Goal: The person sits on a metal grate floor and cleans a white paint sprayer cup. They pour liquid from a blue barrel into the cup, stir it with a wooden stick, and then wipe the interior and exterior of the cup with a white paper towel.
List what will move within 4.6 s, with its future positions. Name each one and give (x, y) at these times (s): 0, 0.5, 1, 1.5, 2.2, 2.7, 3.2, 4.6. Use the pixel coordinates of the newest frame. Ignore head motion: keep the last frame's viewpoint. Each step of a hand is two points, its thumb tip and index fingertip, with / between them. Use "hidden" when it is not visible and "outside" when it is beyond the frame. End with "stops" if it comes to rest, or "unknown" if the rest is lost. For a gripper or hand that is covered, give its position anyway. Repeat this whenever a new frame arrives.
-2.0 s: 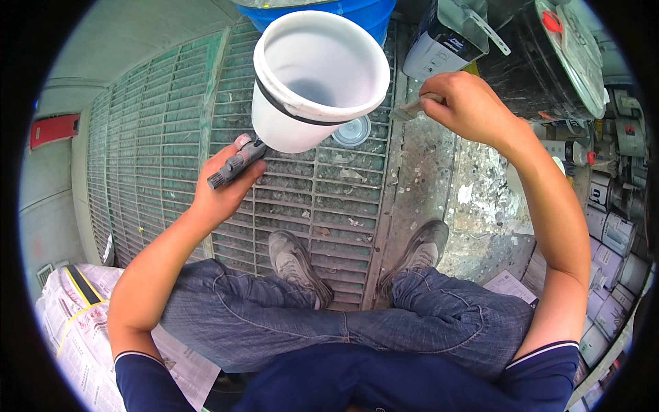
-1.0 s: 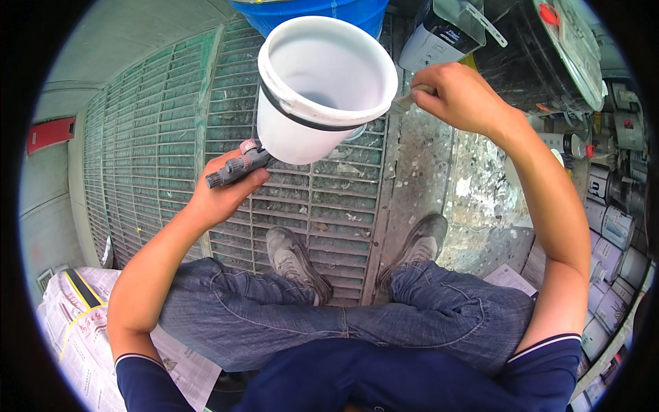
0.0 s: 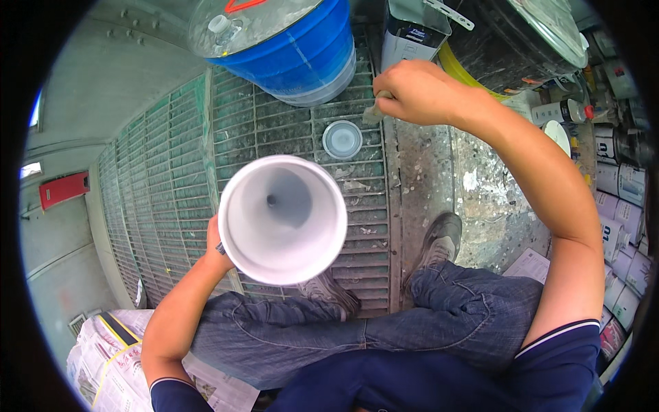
paint spray gun with white cup: (280, 220) (287, 181) (287, 164) (288, 153) (243, 176) (246, 201) (239, 208) (227, 234)
wooden-handled paint brush: (375, 111) (376, 109) (388, 101) (407, 90) (360, 128) outside outside (148, 192)
blue metal barrel with red handle: (283, 43) (283, 43) (283, 43) (283, 43) (283, 43) (300, 26) (313, 21) (236, 158)
left hand: (263, 233)/(255, 202) (251, 215)/(244, 195) (245, 208)/(238, 199) (236, 193)/(231, 184) (206, 217)/(199, 215) (242, 259)/(240, 263) (246, 267)/(247, 265) (235, 277)/(233, 283)
right hand: (386, 101)/(390, 97) (386, 100)/(393, 97) (395, 96)/(401, 93) (404, 97)/(403, 96) (419, 132)/(399, 130) outside outside (167, 174)/(168, 165)

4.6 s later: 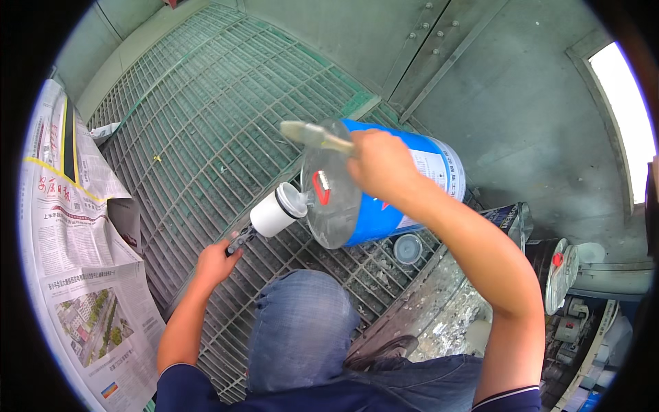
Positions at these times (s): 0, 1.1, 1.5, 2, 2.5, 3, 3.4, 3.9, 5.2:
paint spray gun with white cup: (271, 215) (298, 210) (298, 232) (315, 215) (359, 240) (372, 227) (381, 209) (382, 218) (364, 200)
wooden-handled paint brush: (319, 138) (450, 106) (514, 128) (508, 133) (513, 145) (515, 155) stops
blue metal barrel with red handle: (376, 201) (409, 172) (462, 168) stops
round translucent plastic lid: (408, 249) (408, 249) (408, 249) (408, 249) (408, 249) (408, 249) (408, 249) (408, 249) (439, 248)
left hand: (241, 252)/(228, 252) (273, 249)/(267, 247) (287, 248)/(288, 236) (292, 243)/(292, 223) (329, 246)/(339, 228) (341, 254)/(351, 242) (348, 249)/(345, 243) (349, 252)/(354, 241) (342, 243)/(345, 225)
right hand: (358, 160)/(360, 153) (463, 142)/(468, 141) (517, 152)/(520, 148) (512, 150)/(516, 153) (518, 167)/(517, 166) (528, 221)/(530, 211) (511, 271)/(509, 263) (434, 268)/(433, 273) (447, 259)/(447, 265)

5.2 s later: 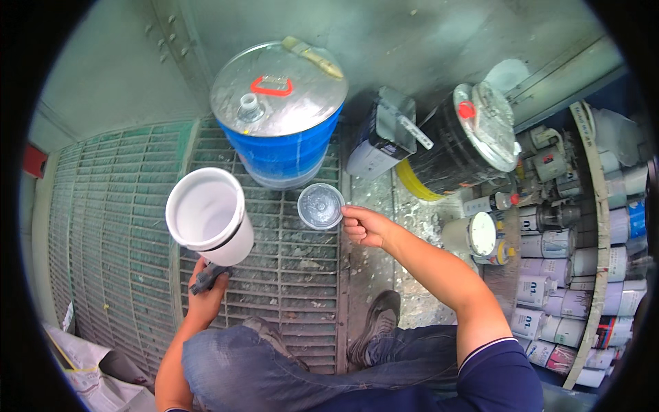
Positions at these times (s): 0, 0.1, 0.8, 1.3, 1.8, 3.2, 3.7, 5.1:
paint spray gun with white cup: (214, 227) (215, 226) (218, 235) (218, 238) (205, 227) (255, 273) (347, 219) (430, 207)
round translucent plastic lid: (320, 206) (340, 194) (418, 90) (407, 104) (349, 167) (306, 208) (306, 208) hidden
left hand: (225, 276)/(218, 259) (226, 275)/(219, 257) (226, 282)/(217, 260) (227, 283)/(218, 263) (223, 276)/(211, 258) (238, 285)/(228, 261) (302, 247)/(299, 231) (384, 237)/(376, 221)
right hand: (344, 206)/(349, 212) (365, 195)/(371, 203) (419, 95)/(426, 97) (423, 132)/(420, 118) (359, 177)/(364, 173) (476, 295)/(475, 275) (460, 300)/(465, 284) (489, 278)/(492, 269)

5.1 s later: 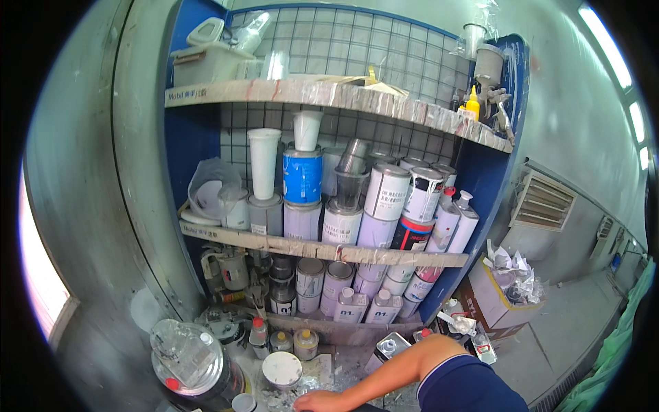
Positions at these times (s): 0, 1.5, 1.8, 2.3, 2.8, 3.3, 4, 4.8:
right hand: outside/(290, 410) outside unknown

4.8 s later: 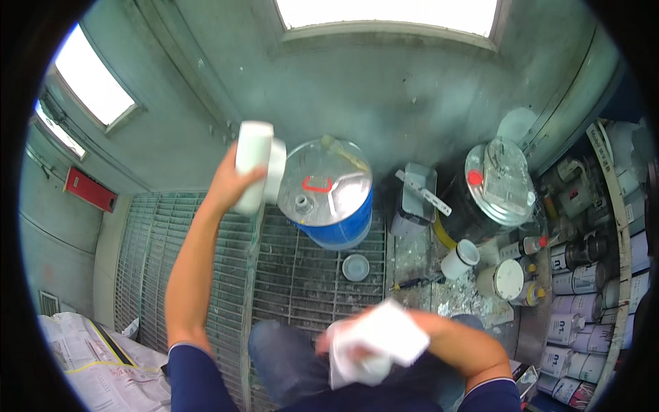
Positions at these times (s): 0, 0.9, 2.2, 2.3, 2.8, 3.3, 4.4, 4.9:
paint spray gun with white cup: (456, 263) (456, 263) (456, 263) (456, 263) (456, 263) (456, 263) (420, 281) (299, 299)
white paper towel roll: (253, 165) (297, 147) stops
white paper towel sheet: (374, 343) (290, 331) (341, 301) (334, 301) (327, 277) (390, 267) (468, 232) (362, 252)
left hand: (270, 175)/(263, 147) (312, 160)/(280, 143) (311, 287)/(312, 275) (296, 269)/(297, 260) (293, 266)/(299, 256) (334, 291)/(337, 280) (375, 310)/(378, 306) (259, 322)/(259, 320)
right hand: (351, 355)/(330, 348) (478, 272)/(435, 253) (375, 253)/(352, 251) (384, 258)/(338, 260) (350, 298)/(347, 244) (410, 263)/(416, 251) (517, 227)/(491, 210) (369, 241)/(359, 232)

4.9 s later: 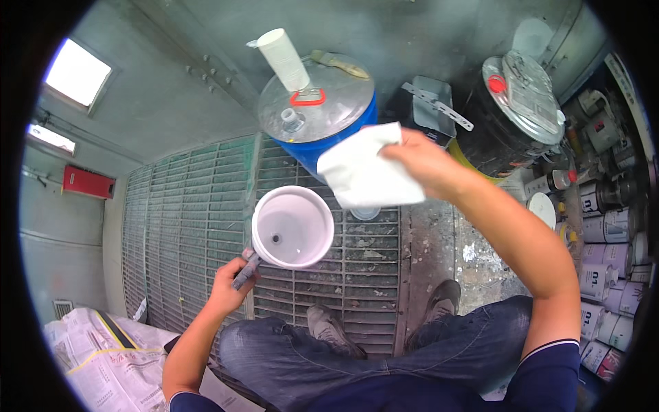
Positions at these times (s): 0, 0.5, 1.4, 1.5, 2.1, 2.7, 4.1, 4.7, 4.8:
paint spray gun with white cup: (286, 233) (264, 233) (274, 235) (274, 235) (286, 226) (328, 212) (251, 201) (268, 220) (267, 220)
white paper towel sheet: (369, 168) (329, 221) (338, 220) (338, 220) (344, 213) (396, 184) (384, 198) (285, 197) (290, 195)
left hand: (253, 277)/(253, 274) (221, 285)/(220, 279) (211, 284)/(211, 273) (211, 283)/(211, 272) (208, 272)/(208, 261) (261, 238)/(257, 232) (247, 251)/(247, 254) (270, 251)/(259, 244) (271, 252)/(261, 244)
right hand: (377, 151)/(363, 143) (329, 189)/(308, 200) (337, 181)/(309, 198) (337, 181)/(309, 199) (349, 174)/(322, 191) (390, 150)/(384, 163) (383, 174)/(375, 178) (317, 218)/(296, 181) (318, 234)/(291, 204)

